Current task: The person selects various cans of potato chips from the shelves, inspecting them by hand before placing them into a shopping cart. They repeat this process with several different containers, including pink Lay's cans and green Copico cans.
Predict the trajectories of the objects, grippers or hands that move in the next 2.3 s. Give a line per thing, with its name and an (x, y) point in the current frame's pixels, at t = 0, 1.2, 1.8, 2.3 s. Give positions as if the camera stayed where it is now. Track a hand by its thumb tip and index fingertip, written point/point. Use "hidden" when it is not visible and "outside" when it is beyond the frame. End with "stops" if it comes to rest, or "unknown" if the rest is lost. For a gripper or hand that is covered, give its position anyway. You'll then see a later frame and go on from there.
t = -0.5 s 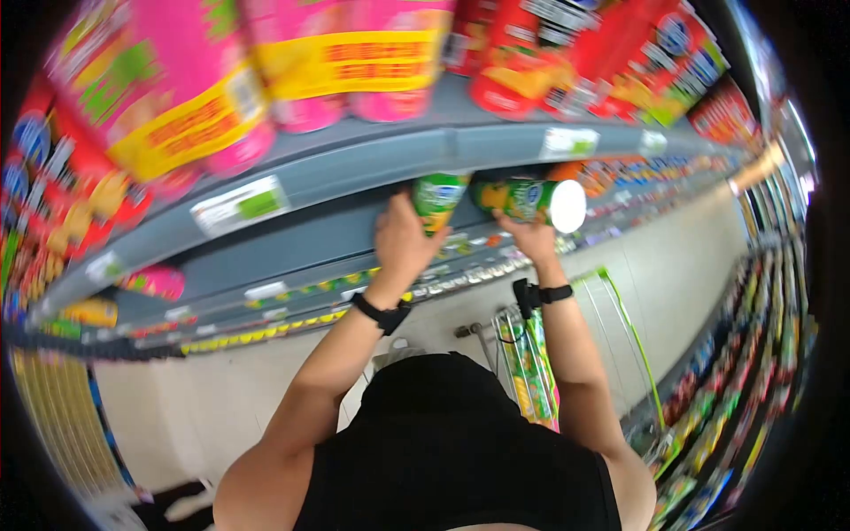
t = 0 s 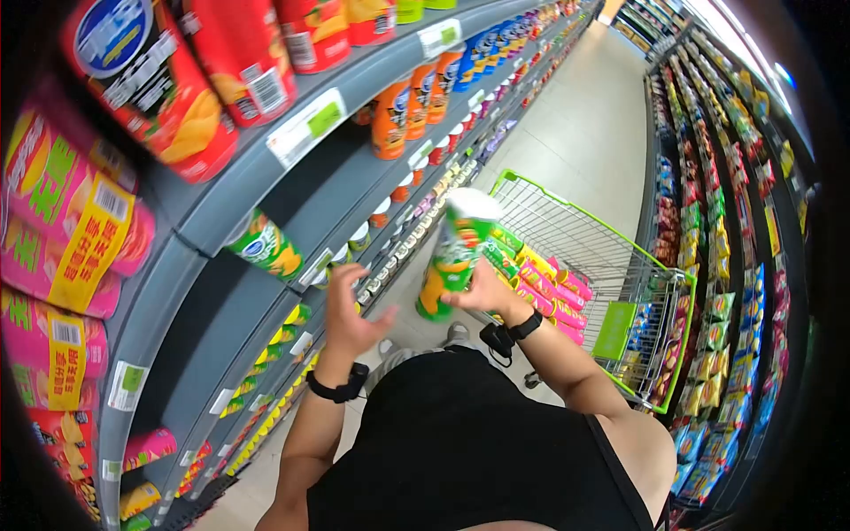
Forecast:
green Copico chip can: (456, 255) (548, 256) (562, 265) (591, 278)
left hand: (396, 305)/(359, 272) (572, 269)/(544, 231) (579, 270)/(563, 251) (602, 284)/(594, 262)
right hand: (442, 298)/(439, 255) (555, 300)/(537, 268) (564, 301)/(557, 276) (606, 307)/(578, 306)

